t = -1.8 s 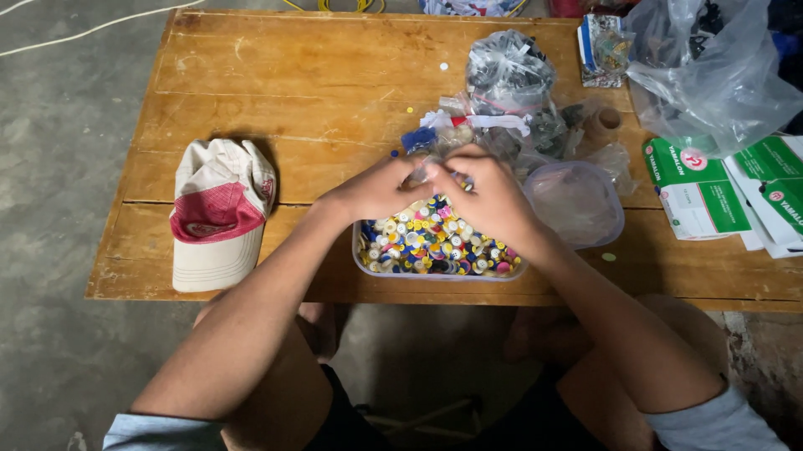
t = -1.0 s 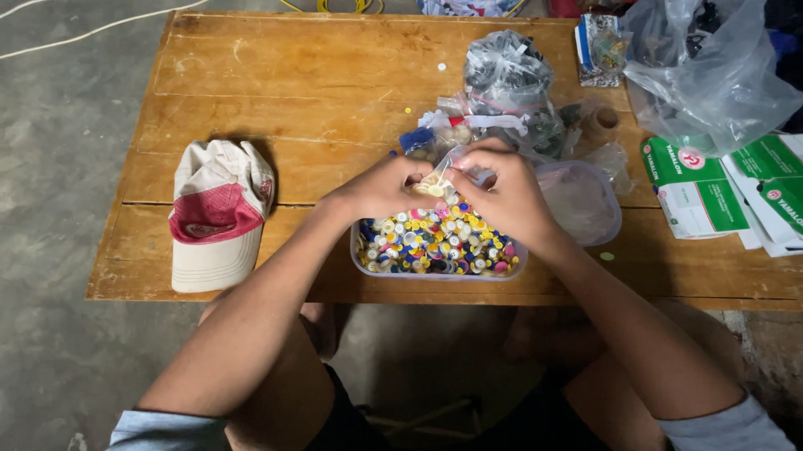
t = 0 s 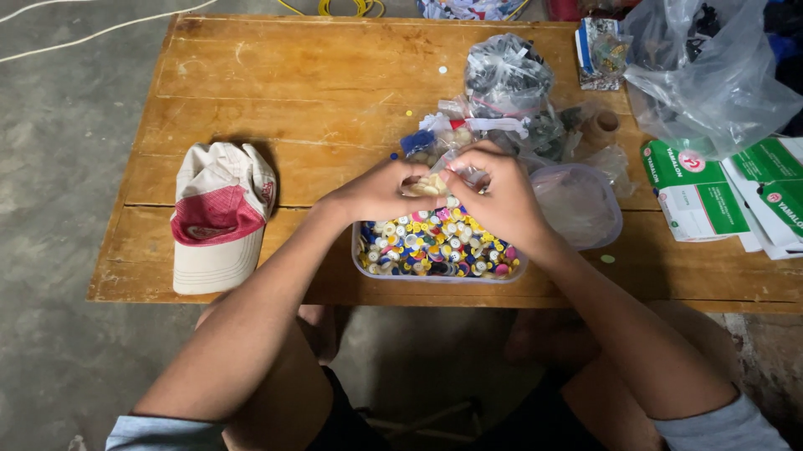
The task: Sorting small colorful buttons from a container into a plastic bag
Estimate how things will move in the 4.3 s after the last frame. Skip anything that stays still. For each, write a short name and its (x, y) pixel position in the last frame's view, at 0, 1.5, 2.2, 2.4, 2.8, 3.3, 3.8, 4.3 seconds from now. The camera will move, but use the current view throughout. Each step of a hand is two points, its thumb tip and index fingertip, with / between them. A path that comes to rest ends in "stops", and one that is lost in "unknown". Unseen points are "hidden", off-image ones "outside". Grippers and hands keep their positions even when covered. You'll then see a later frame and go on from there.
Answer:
small clear plastic bag of cream buttons: (434, 179) (431, 172) (435, 168) (435, 162) (406, 144) (411, 168) (400, 169) (409, 198)
left hand: (453, 204)/(442, 196) (446, 187)/(447, 174) (452, 190)/(447, 171) (458, 190)/(450, 170) (414, 169)/(421, 147) (421, 181)/(420, 187) (411, 186)/(412, 183) (420, 219)/(415, 220)
right hand: (447, 175)/(451, 171) (441, 172)/(439, 168) (454, 171)/(452, 168) (454, 172)/(448, 164) (449, 200)/(450, 181) (429, 236)/(420, 214) (459, 216)/(437, 204) (452, 270)/(448, 203)

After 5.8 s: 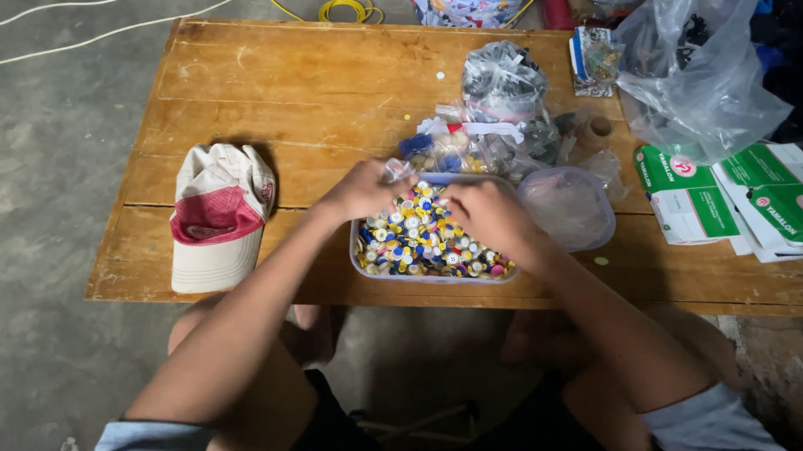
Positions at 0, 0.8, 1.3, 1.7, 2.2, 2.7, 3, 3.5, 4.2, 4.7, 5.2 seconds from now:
small clear plastic bag of cream buttons: (397, 173) (406, 152) (394, 144) (381, 168) (413, 198) (400, 211) (396, 210) (411, 193) (405, 181) (390, 178) (411, 191)
left hand: (414, 181)/(409, 187) (426, 153)/(414, 172) (422, 142)/(410, 171) (397, 183)/(385, 201) (417, 211)/(416, 216) (422, 201)/(411, 222) (416, 200)/(407, 220) (435, 177)/(430, 207) (423, 175)/(424, 179) (404, 187)/(404, 187) (418, 209)/(429, 200)
right hand: (450, 204)/(441, 206) (401, 271)/(378, 241) (411, 250)/(398, 242) (455, 240)/(446, 226) (430, 266)/(446, 188) (413, 249)/(426, 192) (421, 236)/(422, 208) (435, 215)/(443, 193) (450, 213)/(436, 187) (455, 197)/(423, 190) (460, 246)/(443, 193)

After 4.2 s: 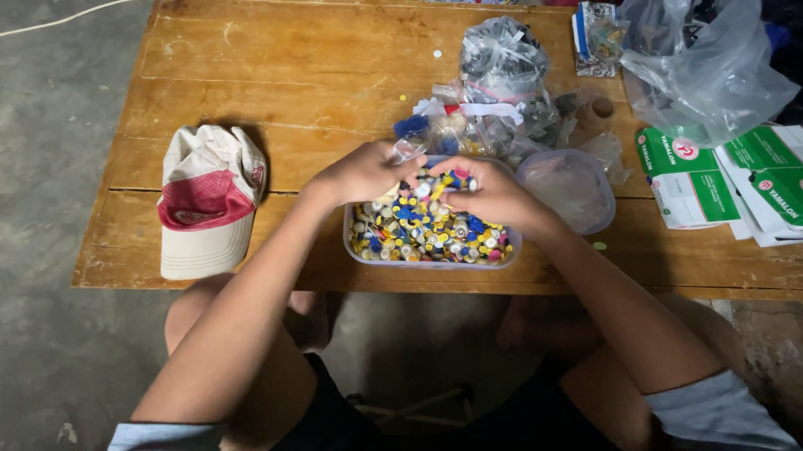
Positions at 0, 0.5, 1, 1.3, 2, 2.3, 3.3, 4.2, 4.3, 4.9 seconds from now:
small clear plastic bag of cream buttons: (399, 164) (383, 161) (405, 175) (402, 183) (399, 189) (401, 187) (387, 177) (379, 161) stops
handful of colorful buttons: (449, 183) (440, 189) hidden hidden hidden hidden (421, 182) (417, 186) stops
left hand: (418, 158)/(419, 162) (398, 170)/(398, 170) (413, 193)/(424, 183) (407, 197)/(419, 192) (408, 200)/(414, 200) (408, 197)/(412, 195) (399, 184)/(411, 177) (391, 172)/(401, 163) (394, 172)/(404, 165) (398, 173)/(412, 164)
right hand: (446, 197)/(432, 170) (451, 180)/(418, 173) (456, 231)/(439, 176) (477, 264)/(449, 190) (446, 243)/(439, 184) (442, 220)/(432, 176) (403, 205)/(407, 190) (430, 184)/(407, 176) (434, 182)/(409, 176) (436, 187)/(406, 168)

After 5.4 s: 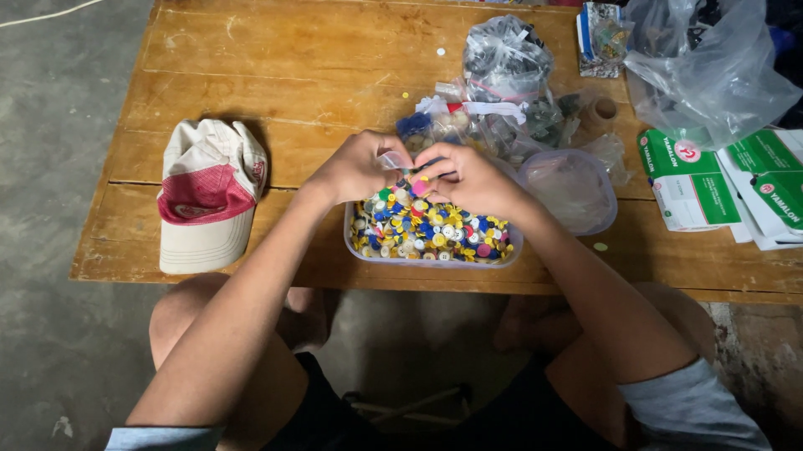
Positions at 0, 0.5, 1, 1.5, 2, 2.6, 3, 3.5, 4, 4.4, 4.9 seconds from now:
small clear plastic bag of cream buttons: (393, 162) (391, 168) (386, 206) (400, 207) (404, 196) (407, 194) (409, 194) (411, 195) (410, 195) (409, 182) (406, 164)
handful of colorful buttons: (418, 185) hidden hidden hidden hidden hidden (434, 208) (427, 219) (423, 221) (431, 201) (438, 203)
left hand: (404, 181)/(413, 169) (406, 185)/(413, 182) (402, 214)/(398, 222) (415, 202)/(419, 206) (423, 196)/(422, 200) (424, 190)/(426, 196) (429, 195)/(426, 199) (428, 194)/(425, 201) (424, 199)/(420, 197) (421, 183)/(424, 178) (423, 166)/(424, 159)
right hand: (433, 187)/(412, 164) (469, 233)/(450, 184) (472, 256)/(450, 196) (442, 252)/(439, 190) (440, 223)/(441, 181) (430, 221)/(438, 220) (416, 234)/(447, 211) (401, 252)/(426, 211) (421, 255)/(432, 229) (420, 222)/(445, 194) (418, 191)/(428, 182)

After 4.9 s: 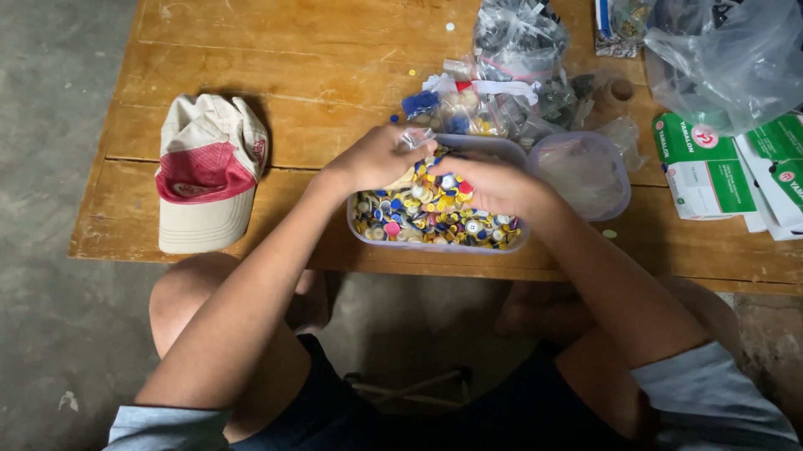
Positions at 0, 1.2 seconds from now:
left hand: (430, 146)/(431, 139) (444, 163)/(446, 161)
right hand: (425, 172)/(435, 163) (442, 135)/(444, 158)

